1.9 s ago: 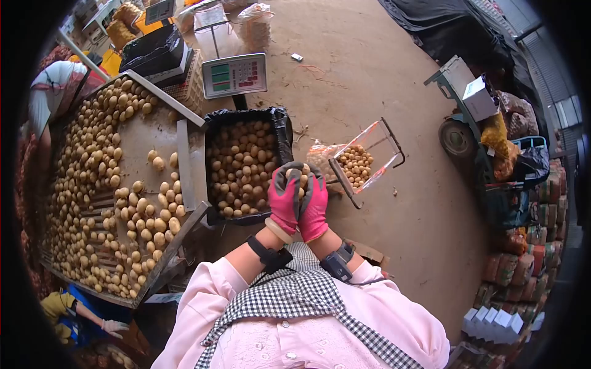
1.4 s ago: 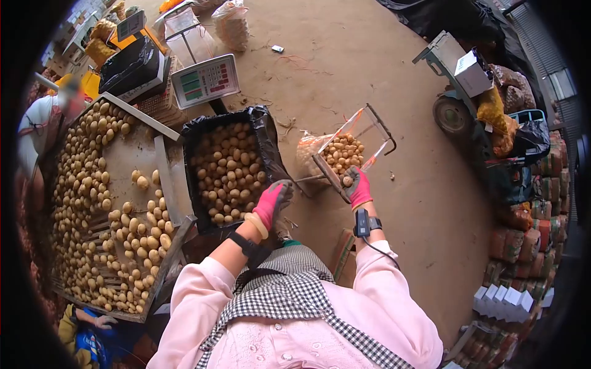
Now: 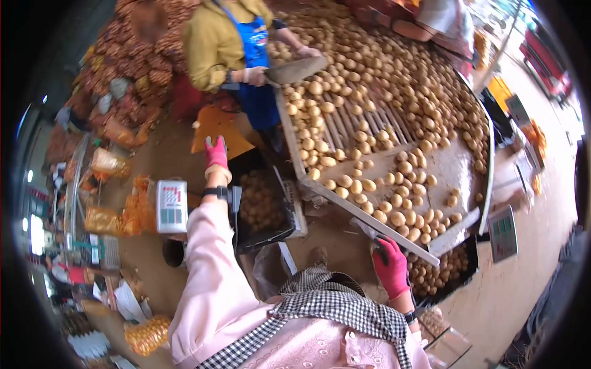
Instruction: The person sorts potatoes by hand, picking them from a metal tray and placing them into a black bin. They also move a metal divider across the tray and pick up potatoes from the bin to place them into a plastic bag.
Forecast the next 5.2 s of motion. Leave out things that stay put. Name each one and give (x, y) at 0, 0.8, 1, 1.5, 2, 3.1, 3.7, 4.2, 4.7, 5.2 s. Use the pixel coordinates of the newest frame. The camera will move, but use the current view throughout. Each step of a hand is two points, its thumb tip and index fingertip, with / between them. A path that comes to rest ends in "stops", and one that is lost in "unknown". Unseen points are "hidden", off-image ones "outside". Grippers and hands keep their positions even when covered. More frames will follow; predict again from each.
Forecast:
left hand: (216, 136)/(210, 135) (437, 253)/(443, 244) (435, 245)/(438, 237) (432, 232)/(431, 222) (438, 235)/(437, 220) (436, 238)/(435, 230) (437, 240)/(437, 232) (441, 244)/(439, 236) (436, 236)/(435, 228) (434, 237)/(435, 230)
right hand: (378, 253)/(381, 237) (448, 359)/(449, 359) (448, 348)/(449, 346) (443, 328)/(442, 330) (438, 319)/(437, 320) (444, 346)/(448, 344) (431, 344)/(429, 344) (418, 339)/(417, 342) (424, 338)/(428, 337) (454, 344)/(455, 340)

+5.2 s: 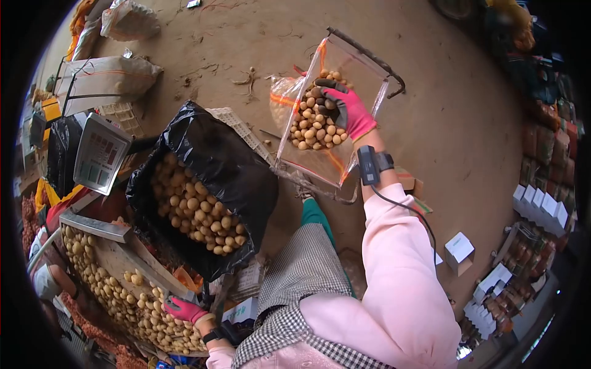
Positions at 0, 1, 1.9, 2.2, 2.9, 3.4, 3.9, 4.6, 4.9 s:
a few potatoes: hidden hidden hidden hidden hidden (320, 101) (188, 345) outside hidden
left hand: (172, 298)/(167, 295) (198, 321)/(197, 308) (175, 314)/(170, 312) (175, 314)/(171, 312) (176, 314)/(171, 311) (176, 312)/(171, 308) (181, 347)/(174, 337) outside outside/(210, 368)
right hand: (328, 90)/(319, 85) (210, 320)/(202, 310) (338, 103)/(345, 97) (334, 104)/(345, 94) (319, 112)/(323, 101) (328, 100)/(319, 90) (174, 365)/(162, 367) (207, 366)/(200, 366) (209, 360)/(201, 359)

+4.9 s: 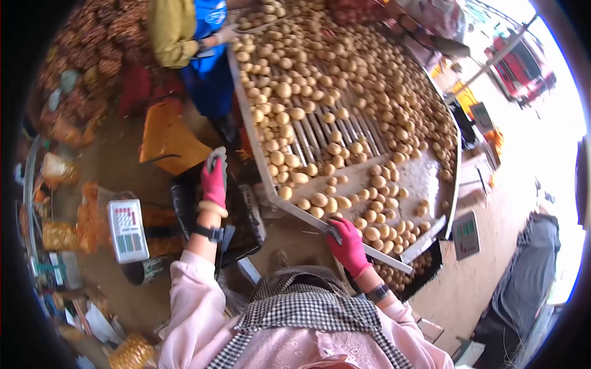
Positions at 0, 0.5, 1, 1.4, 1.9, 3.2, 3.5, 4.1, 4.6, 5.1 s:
handful of small potatoes: hidden hidden hidden hidden hidden hidden (338, 201) (327, 203) (307, 212) (281, 221)
left hand: (223, 157)/(222, 147) (307, 196)/(305, 171) (308, 192)/(297, 170) (310, 193)/(300, 174) (366, 215)/(359, 193) (326, 194)/(321, 181) (335, 186)/(342, 185) (317, 192)/(333, 188) (289, 202)/(307, 193) (264, 215)/(278, 201)
right hand: (330, 238)/(332, 222) (366, 226)/(369, 208) (376, 256)/(375, 240) (428, 220)/(433, 209) (435, 219)/(438, 211) (378, 174)/(379, 166) (355, 185)/(354, 173) (339, 187)/(337, 174) (304, 178)/(293, 168) (298, 169)/(287, 164)

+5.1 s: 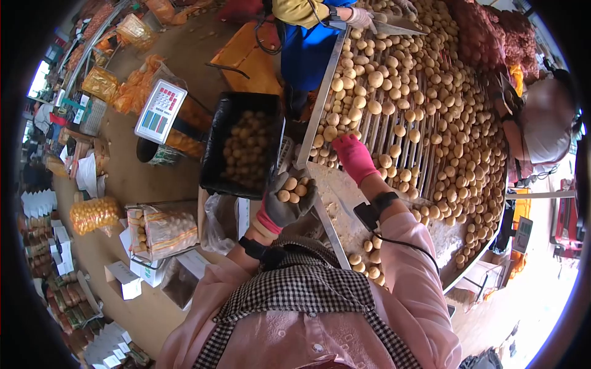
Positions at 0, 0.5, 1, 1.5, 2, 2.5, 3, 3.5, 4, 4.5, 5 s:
handful of small potatoes: (293, 190) (285, 193) (291, 188) (299, 190) (302, 189) (312, 179) (292, 179) (284, 180) (284, 174) (274, 181) (348, 249)
left hand: (281, 173)/(302, 170) (272, 180)/(291, 177) (279, 173)/(298, 174) (284, 172)/(306, 171) (287, 172)/(308, 167) (295, 163)/(318, 159) (275, 162)/(294, 166) (267, 165)/(288, 167) (267, 159)/(289, 159) (258, 163)/(280, 162) (346, 244)/(359, 234)
right hand: (342, 156)/(335, 145) (317, 162)/(320, 148) (307, 174)/(315, 155) (337, 142)/(337, 126) (344, 154)/(337, 140) (338, 114)/(339, 103) (334, 116)/(336, 96) (348, 106)/(351, 96) (330, 157)/(336, 146) (343, 151)/(340, 145) (359, 251)/(366, 232)

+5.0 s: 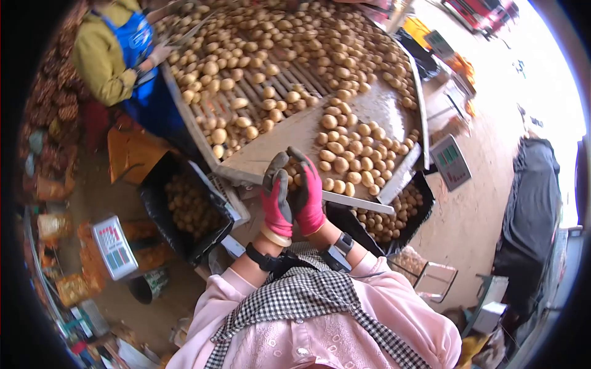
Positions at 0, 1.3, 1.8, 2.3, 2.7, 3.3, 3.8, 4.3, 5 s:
metal divider bar: (400, 173) (400, 173) (400, 173) (401, 169) (415, 173) (410, 177) (288, 136) (285, 131) (314, 131)
left hand: (281, 171)/(286, 157) (396, 235)/(395, 234) (332, 183)/(318, 160) (334, 156)/(329, 142) (329, 119)/(330, 105) (322, 111)/(330, 113) (293, 132)/(291, 133) (285, 126)/(283, 130) (319, 132)/(311, 131)
right hand: (302, 167)/(293, 152) (425, 289)/(420, 284) (395, 207)/(402, 193) (392, 174)/(408, 161) (409, 180)/(423, 167) (408, 188)/(421, 175) (322, 163)/(328, 147) (362, 169)/(373, 153) (356, 136)/(370, 125)

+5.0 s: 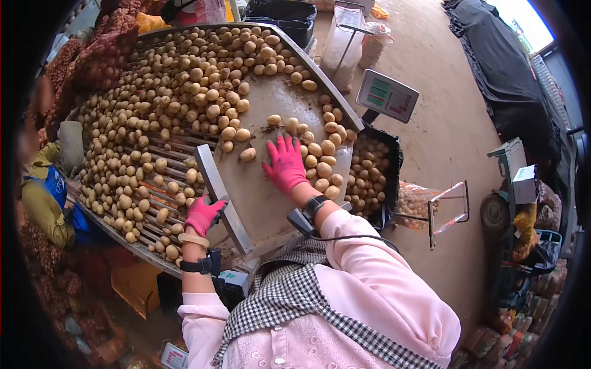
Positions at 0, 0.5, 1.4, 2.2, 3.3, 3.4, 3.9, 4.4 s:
metal divider bar: (224, 198) (246, 172) (265, 157) (295, 150) stops
left hand: (226, 200)/(221, 202) (251, 175)/(245, 177) (269, 157)/(255, 158) (302, 158)/(284, 142) (296, 156)/(286, 148) stops
right hand: (264, 165)/(269, 143) (333, 154)/(339, 138) (327, 112)/(325, 108) (378, 175)/(386, 168) (384, 178)/(388, 172) (383, 165)/(388, 161) (383, 177)/(380, 174) (353, 205)/(352, 202)

